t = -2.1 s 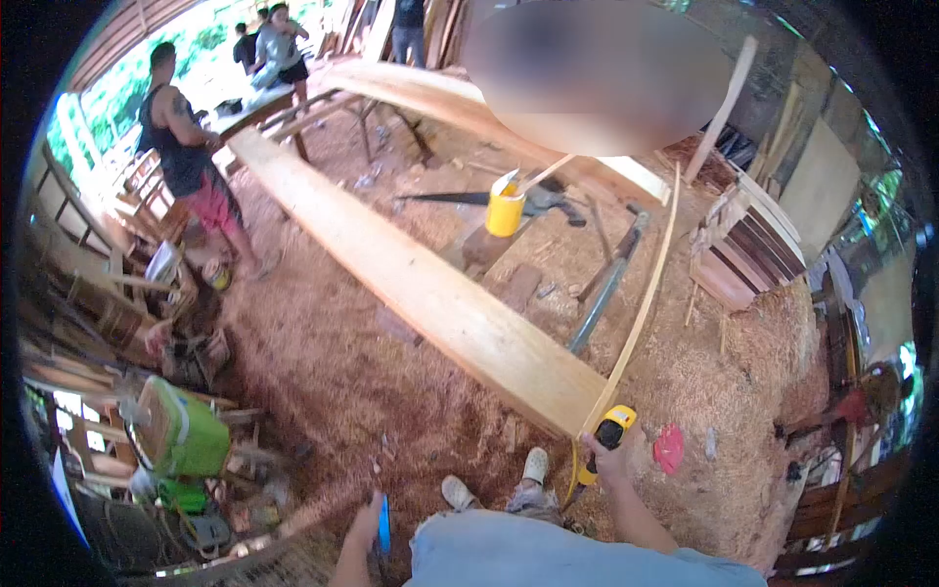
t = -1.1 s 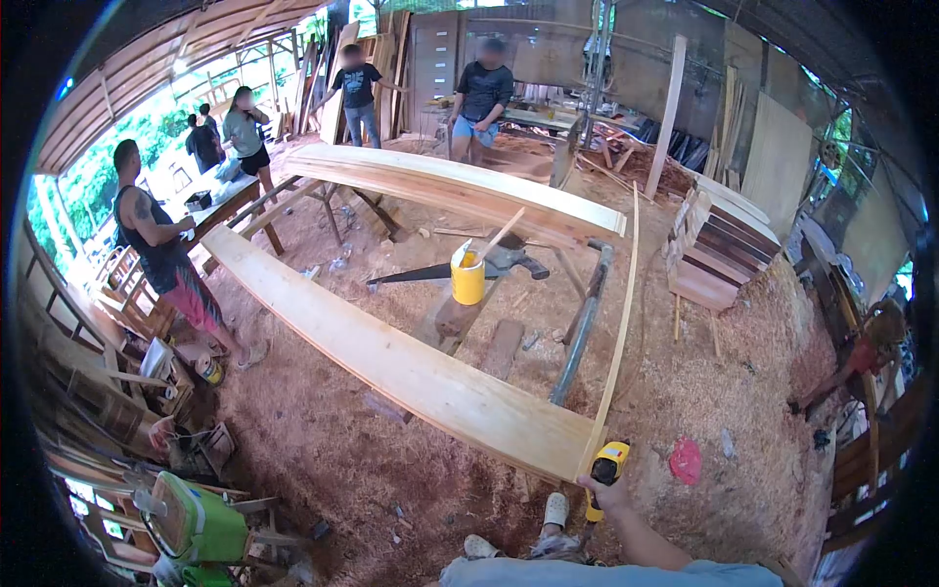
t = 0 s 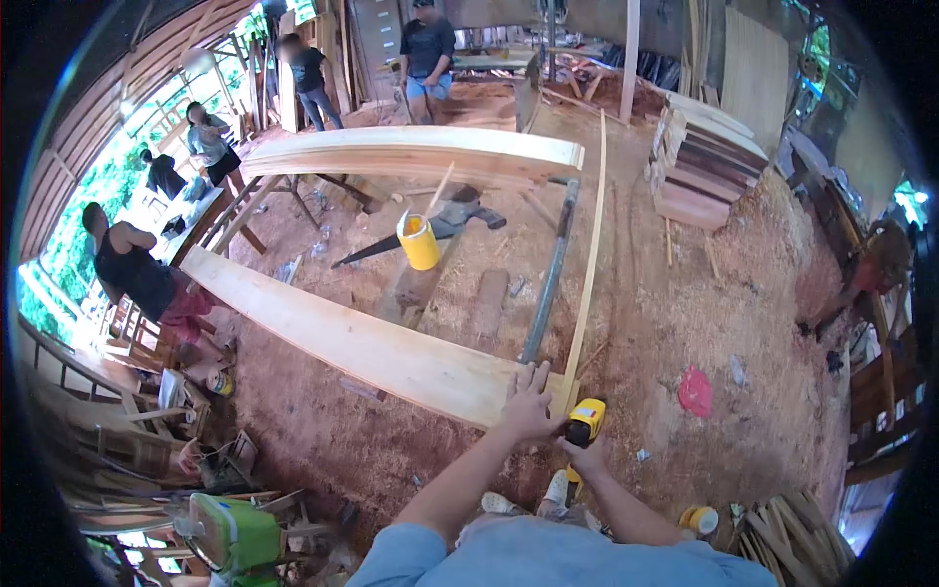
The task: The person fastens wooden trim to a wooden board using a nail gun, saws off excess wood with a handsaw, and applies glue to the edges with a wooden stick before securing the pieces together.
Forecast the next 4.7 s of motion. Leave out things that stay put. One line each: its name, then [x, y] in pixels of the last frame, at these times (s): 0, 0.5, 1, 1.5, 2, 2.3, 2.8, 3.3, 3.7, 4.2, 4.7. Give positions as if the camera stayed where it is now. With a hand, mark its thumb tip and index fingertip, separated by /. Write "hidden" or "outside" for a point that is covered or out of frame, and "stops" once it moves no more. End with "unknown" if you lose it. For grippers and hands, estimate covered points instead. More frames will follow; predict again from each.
yellow nail gun: [585, 423] [583, 426] [589, 432] [590, 435] [646, 453] [609, 482] [592, 465] [582, 464] [579, 467] [565, 481] [557, 487]
thin wooden trim strip: [591, 271] [591, 274] [584, 283] [581, 323] [577, 347] [575, 350] [568, 348] [571, 345] [575, 351] stops
left hand: [563, 414]/[543, 398] [558, 425]/[538, 405] [561, 425]/[547, 405] [574, 405]/[552, 383] [570, 406]/[547, 388] [570, 405]/[550, 387] [572, 403]/[550, 386] [570, 407]/[554, 384] [571, 407]/[557, 382] [564, 426]/[539, 395] [578, 387]/[554, 371]
right hand: [556, 441]/[583, 416] [553, 440]/[569, 424] [555, 445]/[574, 433] [556, 448]/[581, 434] [662, 454]/[638, 439] [605, 480]/[604, 467] [592, 487]/[589, 447] [583, 484]/[579, 445] [584, 484]/[580, 452] [577, 495]/[580, 472] [580, 499]/[581, 481]

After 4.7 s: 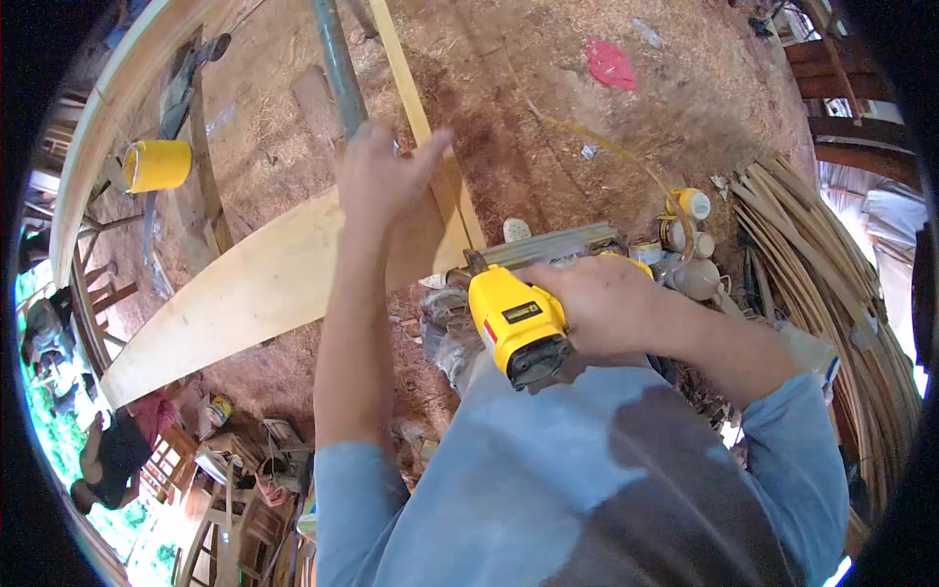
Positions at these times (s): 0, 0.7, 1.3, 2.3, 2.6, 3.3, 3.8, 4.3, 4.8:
yellow nail gun: [515, 316] [512, 313] [536, 301] [538, 305] [537, 299] [632, 263] [570, 148] [519, 204] [524, 205]
thin wooden trim strip: [406, 85] [405, 89] [417, 131] [407, 123] [410, 127] [407, 129] [425, 121] [423, 157] [434, 160]
left hand: [447, 143]/[398, 143] [447, 157]/[396, 165] [455, 201]/[410, 182] [450, 187]/[408, 181] [447, 188]/[407, 170] [446, 184]/[406, 174] [463, 181]/[415, 164] [452, 189]/[406, 183] [453, 186]/[404, 184]
right hand: [558, 318]/[544, 285] [555, 312]/[545, 282] [553, 334]/[523, 271] [548, 332]/[518, 266] [551, 326]/[518, 266] [600, 261]/[597, 229] [544, 184]/[557, 172] [478, 247]/[491, 230] [478, 241]/[495, 217]

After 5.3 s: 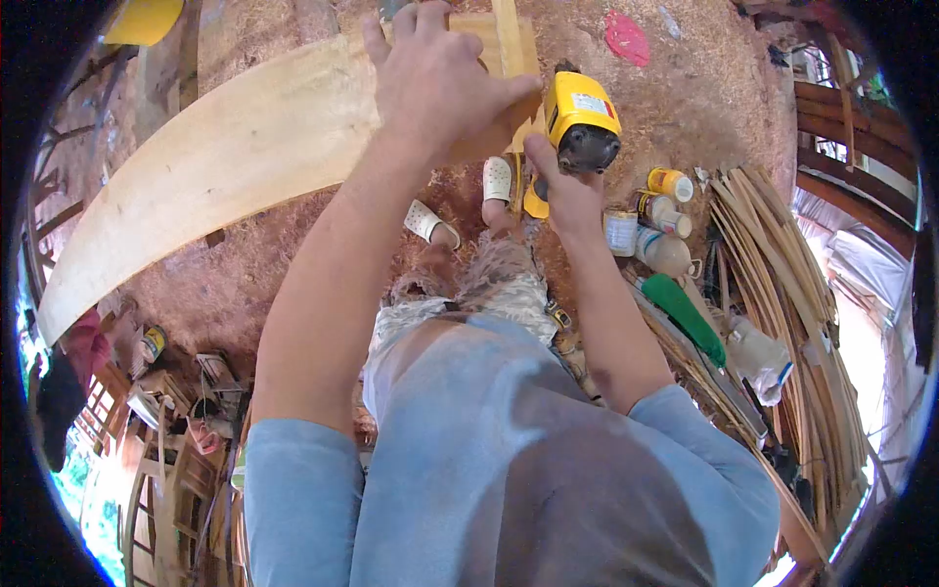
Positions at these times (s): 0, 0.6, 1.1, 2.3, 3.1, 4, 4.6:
yellow nail gun: [581, 120] [575, 124] [575, 124] [570, 122] [637, 235] [608, 207] [600, 221]
thin wooden trim strip: [511, 37] [506, 31] [510, 57] [502, 22] [504, 37] [507, 41] [509, 30]
left hand: [532, 76]/[464, 47] outside outside [522, 112]/[456, 62] [534, 115]/[457, 76] [528, 106]/[476, 75] [534, 108]/[484, 79]
right hand: [526, 140]/[541, 132] [518, 141]/[535, 133] [519, 138]/[532, 145] [512, 144]/[542, 116] [634, 274]/[625, 191] [611, 248]/[589, 169] [615, 258]/[588, 179]

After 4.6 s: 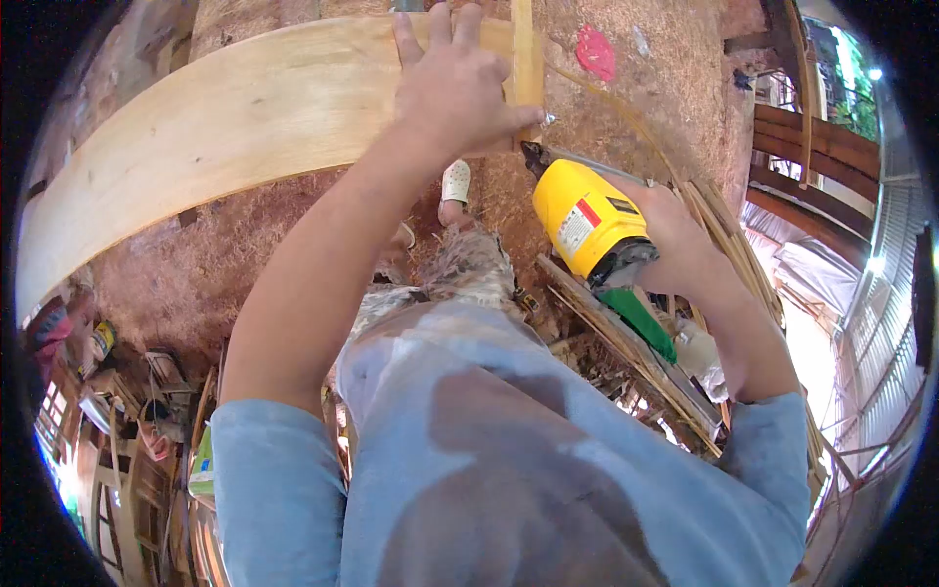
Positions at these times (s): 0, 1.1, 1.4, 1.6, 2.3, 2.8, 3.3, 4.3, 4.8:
yellow nail gun: [588, 219] [589, 217] [578, 220] [588, 224] outside [538, 13] [541, 18] outside [666, 11]
thin wooden trim strip: [524, 41] [531, 27] [523, 14] outside outside outside outside outside outside
left hand: [536, 114]/[491, 82] [528, 104]/[501, 63] [531, 107]/[500, 61] [532, 107]/[489, 63] [513, 113]/[494, 82] [507, 104]/[490, 69] [539, 138]/[498, 93] [349, 190]/[325, 198] outside
right hand: [599, 252]/[580, 182] [605, 251]/[588, 189] [595, 255]/[573, 189] [599, 255]/[587, 194] outside [500, 29]/[511, 14] [503, 32]/[510, 22] [567, 12]/outside [677, 54]/[658, 16]

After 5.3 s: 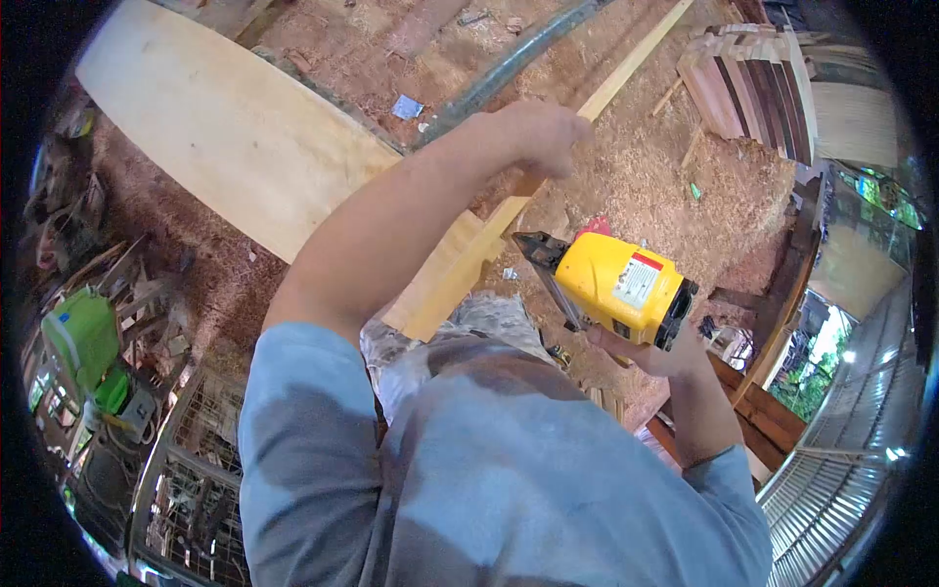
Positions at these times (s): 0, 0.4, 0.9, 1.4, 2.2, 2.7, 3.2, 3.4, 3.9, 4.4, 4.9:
yellow nail gun: [618, 286] [595, 276] [595, 263] [594, 251] [591, 240] [583, 279] [579, 276] [578, 273] [576, 269] [575, 267] [558, 301]
right hand: [590, 337]/[589, 296] [579, 330]/[571, 286] [583, 326]/[573, 272] [587, 320]/[571, 264] [591, 303]/[573, 249] [582, 338]/[567, 289] [578, 335]/[565, 290] [577, 335]/[564, 287] [577, 328]/[559, 277] [574, 324]/[557, 276] [562, 359]/[548, 315]

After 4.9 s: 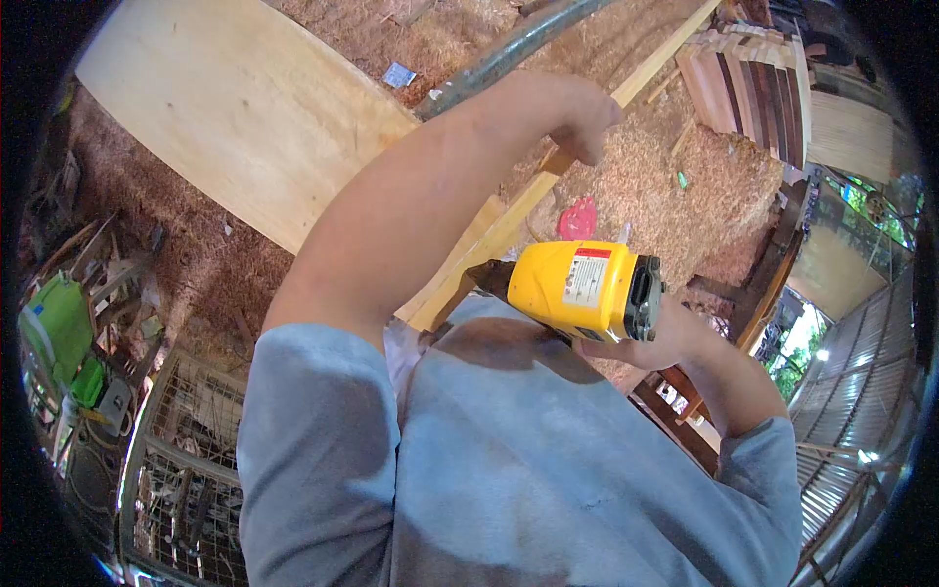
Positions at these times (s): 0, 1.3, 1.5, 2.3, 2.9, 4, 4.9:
yellow nail gun: [577, 291] [554, 307] [553, 306] [543, 317] [605, 376] [803, 147] hidden
thin wooden trim strip: [607, 109] [604, 113] [603, 114] [601, 115] [575, 135] [670, 55] [650, 61]
long wide wooden board: [238, 109] [238, 109] [238, 109] [238, 109] [238, 109] hidden outside
left hand: [587, 158]/[593, 130] [584, 154]/[589, 128] [586, 152]/[590, 126] [581, 147]/[587, 126] [555, 151]/[532, 99] [507, 177]/[422, 172] [512, 269]/[498, 274]
right hand: [579, 351]/[565, 305] [565, 365]/[544, 316] [563, 363]/[543, 313] [566, 367]/[542, 323] [591, 402]/[602, 363] [808, 166]/[803, 160] unknown

